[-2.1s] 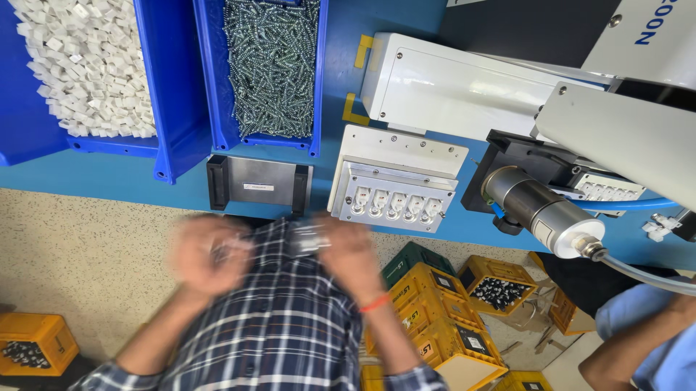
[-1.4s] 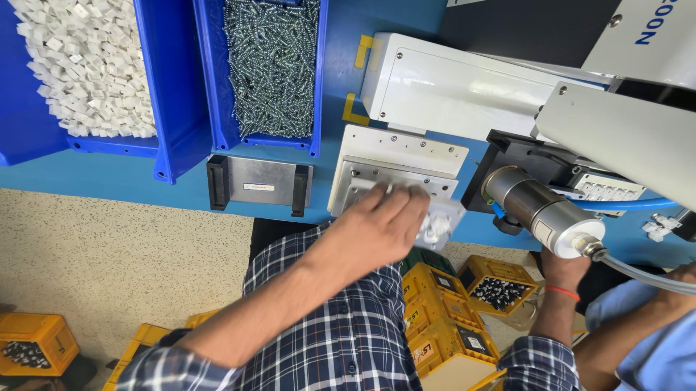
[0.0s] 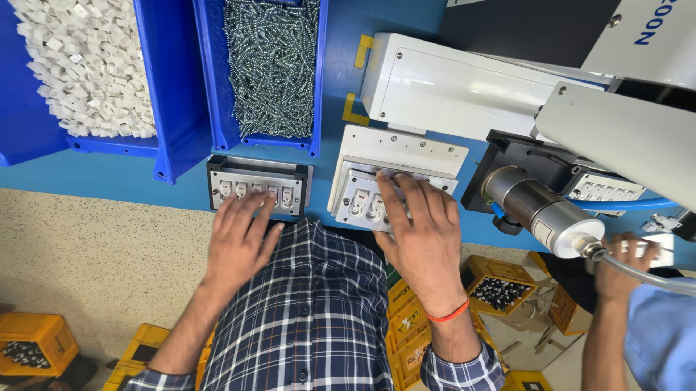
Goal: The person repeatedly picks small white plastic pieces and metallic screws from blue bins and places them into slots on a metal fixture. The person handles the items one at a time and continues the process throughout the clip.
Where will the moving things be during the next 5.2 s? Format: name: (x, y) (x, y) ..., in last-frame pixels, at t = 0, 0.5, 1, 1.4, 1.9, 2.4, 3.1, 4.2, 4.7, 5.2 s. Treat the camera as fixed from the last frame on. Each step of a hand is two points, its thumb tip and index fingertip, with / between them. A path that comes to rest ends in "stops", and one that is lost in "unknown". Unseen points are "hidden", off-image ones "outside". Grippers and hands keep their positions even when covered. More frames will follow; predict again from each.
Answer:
bunch of metallic screws: hidden hidden hidden hidden (254, 90) (238, 113) (234, 247) (212, 232) (220, 240) (217, 223)
left hand: (282, 226)/(272, 196) (280, 238)/(277, 217) (278, 214)/(277, 192) (289, 97)/(280, 68) (263, 89)/(260, 76) (247, 121)/(250, 102) (221, 247)/(235, 235) (208, 231)/(220, 227) (214, 241)/(227, 240) (213, 224)/(223, 215)
right hand: (380, 232)/(381, 174) (503, 195)/(529, 186) (578, 126)/(587, 122) (482, 216)/(491, 211) (429, 260)/(432, 253) (333, 259)/(338, 252) (246, 264)/(250, 258) (228, 254)/(226, 244) (231, 260)/(228, 250) (273, 211)/(275, 205)

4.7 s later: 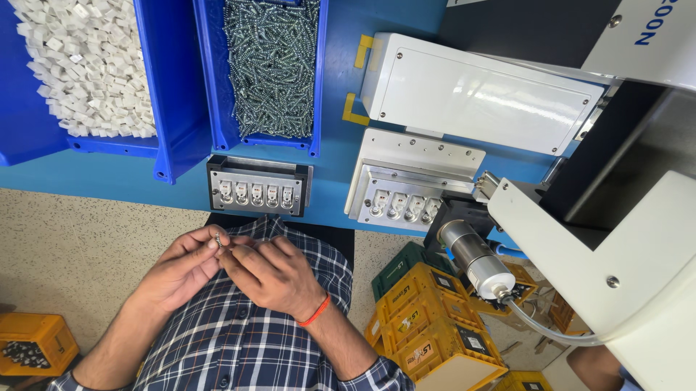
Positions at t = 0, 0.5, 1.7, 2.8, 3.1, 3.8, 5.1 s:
bunch of metallic screws: (219, 242) (216, 225) (227, 222) hidden hidden hidden hidden
left hand: (213, 243)/(226, 243) (212, 226)/(222, 217) (224, 231)/(229, 216) (194, 208)/(205, 203) (177, 211)/(188, 207) (167, 215)/(177, 209) (158, 91)/(136, 66)
right hand: (230, 263)/(227, 253) (272, 213)/(275, 207) (252, 223)/(256, 216) (246, 210)/(244, 201) (242, 199)/(241, 188) (262, 142)/(255, 131) (244, 237)/(267, 236)

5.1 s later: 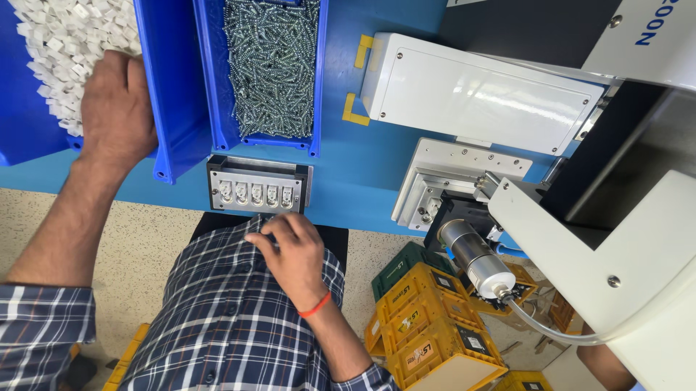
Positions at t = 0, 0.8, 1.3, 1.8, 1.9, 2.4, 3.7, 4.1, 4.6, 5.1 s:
handful of small white plastic pieces: hidden (78, 97) (71, 126) (155, 238) (156, 235) (50, 89) (234, 232) (227, 225) (210, 226) (220, 234)
left hand: (160, 91)/(138, 67) (61, 67)/(86, 79) (44, 114)/(55, 124) (148, 235)/(168, 224) (145, 234)/(166, 221) (5, 67)/(57, 97) (233, 222)/(238, 241) (227, 217)/(248, 211) (203, 213)/(217, 220) (217, 225)/(224, 226)
right hand: (245, 237)/(268, 236) (248, 248)/(266, 239) (209, 263)/(223, 241) (173, 239)/(189, 220) (176, 237)/(186, 217) (289, 212)/(289, 202) (237, 242)/(241, 221) (273, 206)/(270, 196) (272, 198)/(270, 192) (226, 240)/(228, 227)

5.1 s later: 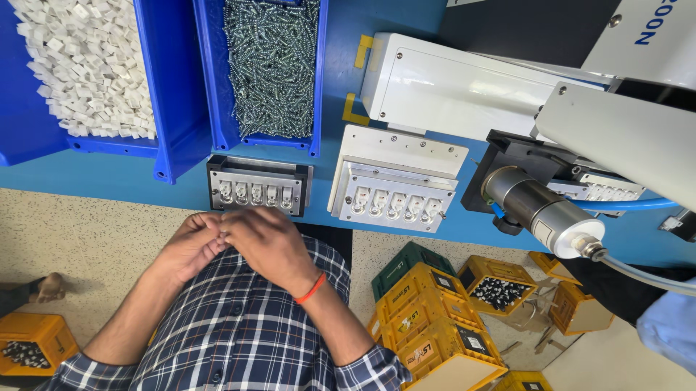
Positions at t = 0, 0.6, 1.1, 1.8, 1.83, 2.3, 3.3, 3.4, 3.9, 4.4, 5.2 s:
handful of small white plastic pieces: (221, 232) (209, 218) (205, 225) (204, 215) (204, 215) (190, 222) hidden hidden hidden hidden hidden
set of white plastic switch rockers: (257, 194) (257, 194) (257, 194) (257, 194) (257, 194) (257, 194) (257, 194) (257, 194) (257, 194) (257, 194) (217, 195)
left hand: (217, 223)/(225, 224) (208, 217)/(223, 209) (195, 215)/(213, 221) (204, 212)/(221, 202) (202, 211)/(219, 201) (181, 211)/(195, 211) (68, 159)/(39, 130) (69, 168)/(56, 158) (158, 203)/(161, 196) (209, 205)/(206, 187) (217, 205)/(208, 186)
right hand: (226, 239)/(228, 225) (258, 201)/(254, 193) (256, 191)/(255, 185) (246, 202)/(242, 196) (245, 201)/(241, 194) (241, 190)/(239, 185) (224, 195)/(221, 186) (222, 193)/(220, 187) (223, 191)/(221, 188) (223, 189)/(221, 188) (234, 197)/(234, 187)

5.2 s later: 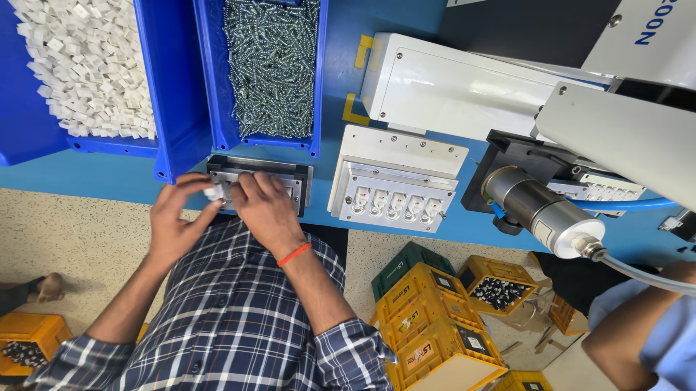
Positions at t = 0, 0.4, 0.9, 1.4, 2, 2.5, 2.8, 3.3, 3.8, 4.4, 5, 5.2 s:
five-slot metal fixture plate: hidden hidden hidden hidden hidden hidden hidden hidden (504, 233) (396, 200) stops
five-slot metal fixture plate: (257, 192) (257, 192) (257, 192) (257, 192) (258, 192) (298, 229) (488, 229) hidden hidden hidden hidden hidden
five-slot metal fixture plate: (394, 203) (394, 203) (394, 203) (394, 203) (394, 203) (394, 203) (394, 203) (375, 236) (256, 201) (260, 188) stops
set of white plastic switch rockers: (217, 192) (256, 195) (201, 205) hidden hidden hidden hidden hidden hidden hidden hidden hidden
left hand: (218, 204)/(208, 185) (251, 204)/(246, 187) (182, 204)/(198, 200) (143, 195)/(164, 194) (23, 181)/(44, 173) (116, 206)/(94, 199) (383, 231)/(396, 173) (338, 225)/(354, 200) (250, 223)/(255, 176) (293, 229)/(296, 198) (307, 231)/(307, 205) (291, 214)/(288, 192)
right hand: (234, 196)/(234, 186) (267, 198)/(270, 181) (288, 200)/(282, 186) (281, 236)/(285, 216) (381, 183)/(389, 175) (324, 243)/(333, 234) (488, 245)/(502, 226) (549, 230)/(570, 222) (508, 245)/(530, 221) (383, 228)/(392, 169) (557, 123)/(613, 108) (572, 83)/(638, 62)

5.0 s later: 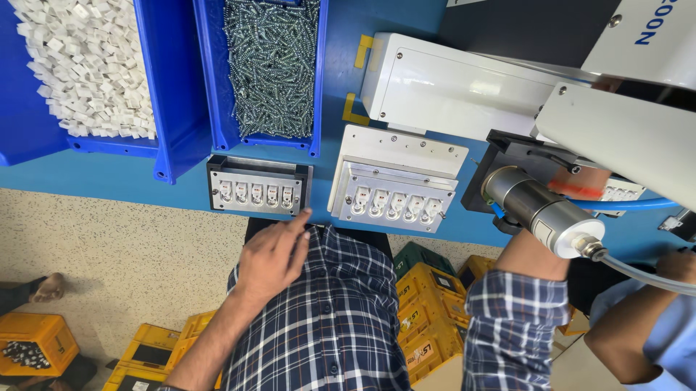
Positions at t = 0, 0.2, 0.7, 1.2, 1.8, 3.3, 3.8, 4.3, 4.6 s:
bunch of metallic screws: hidden hidden hidden (262, 94) (274, 89) (215, 225) (226, 235) (234, 236) (236, 235)
left hand: (305, 233)/(306, 208) (289, 217)/(287, 195) (294, 108)/(297, 90) (255, 98)/(253, 91) (271, 100)/(272, 75) (215, 233)/(221, 214) (227, 242)/(230, 217) (232, 241)/(235, 232) (235, 242)/(234, 230)
right hand: (551, 126)/(606, 111) (566, 87)/(630, 66) (482, 216)/(503, 209) (413, 251)/(425, 242) (369, 256)/(373, 251) (287, 212)/(289, 203) (255, 235)/(255, 216) (251, 243)/(252, 236) (242, 246)/(249, 234)

